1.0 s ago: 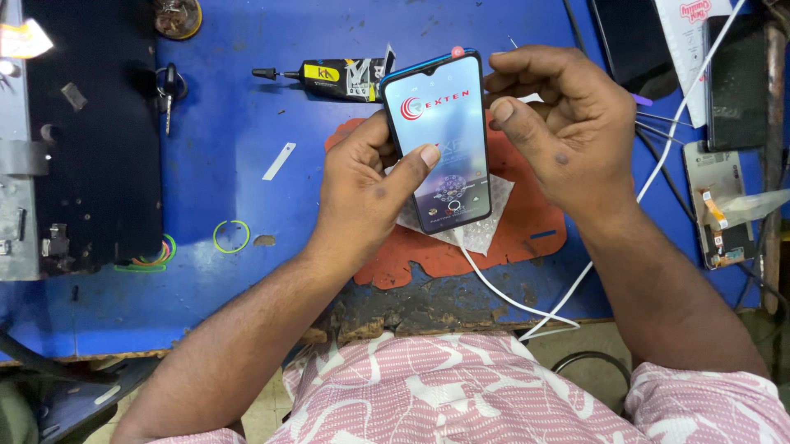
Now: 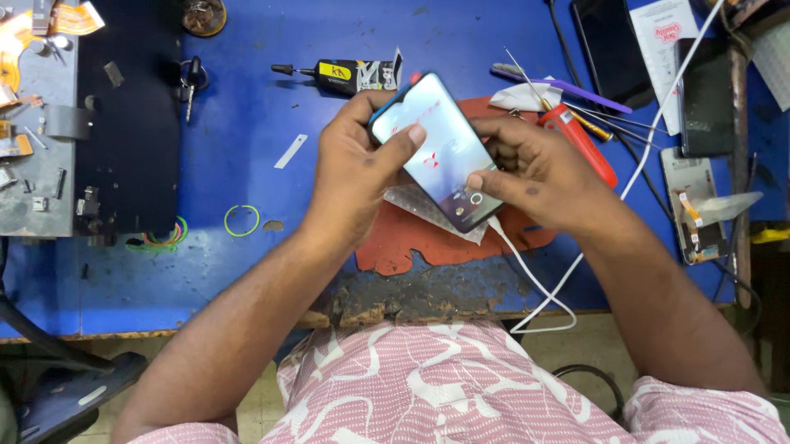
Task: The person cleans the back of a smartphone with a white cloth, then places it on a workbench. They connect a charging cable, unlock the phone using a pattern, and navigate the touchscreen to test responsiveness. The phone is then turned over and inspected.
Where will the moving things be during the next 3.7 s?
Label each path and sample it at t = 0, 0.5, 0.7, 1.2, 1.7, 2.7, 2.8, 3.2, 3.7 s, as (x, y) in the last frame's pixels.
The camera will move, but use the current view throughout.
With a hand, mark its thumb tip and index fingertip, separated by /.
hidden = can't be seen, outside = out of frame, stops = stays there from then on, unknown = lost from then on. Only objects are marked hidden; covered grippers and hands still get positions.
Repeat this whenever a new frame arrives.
blue smartphone: (438, 153) (425, 177) (423, 187) (423, 181) (419, 179) (397, 190) (401, 209) (404, 242) (404, 242)
black and yellow glue tube: (351, 75) (351, 75) (351, 75) (351, 75) (351, 75) (336, 81) (324, 92) (327, 166) (460, 215)
white charging cable: (570, 271) (590, 252) (586, 254) (581, 239) stops
bubble wrap sleeve: (426, 210) (412, 158) (406, 137) (413, 212) (397, 202) (386, 221) (389, 240) (405, 209) (405, 209)
left hand: (419, 132)/(413, 108) (398, 167)/(388, 144) (402, 179)/(394, 159) (380, 171)/(375, 149) (287, 145)/(271, 111) (327, 105)/(324, 64) (318, 124)/(309, 81) (326, 202)/(310, 156) (412, 244)/(422, 212)
right hand: (470, 181)/(455, 133) (424, 249)/(460, 141) (422, 243)/(450, 151) (437, 236)/(453, 147) (431, 234)/(443, 135) (417, 235)/(401, 136) (422, 251)/(398, 153) (431, 237)/(434, 158) (465, 229)/(444, 202)

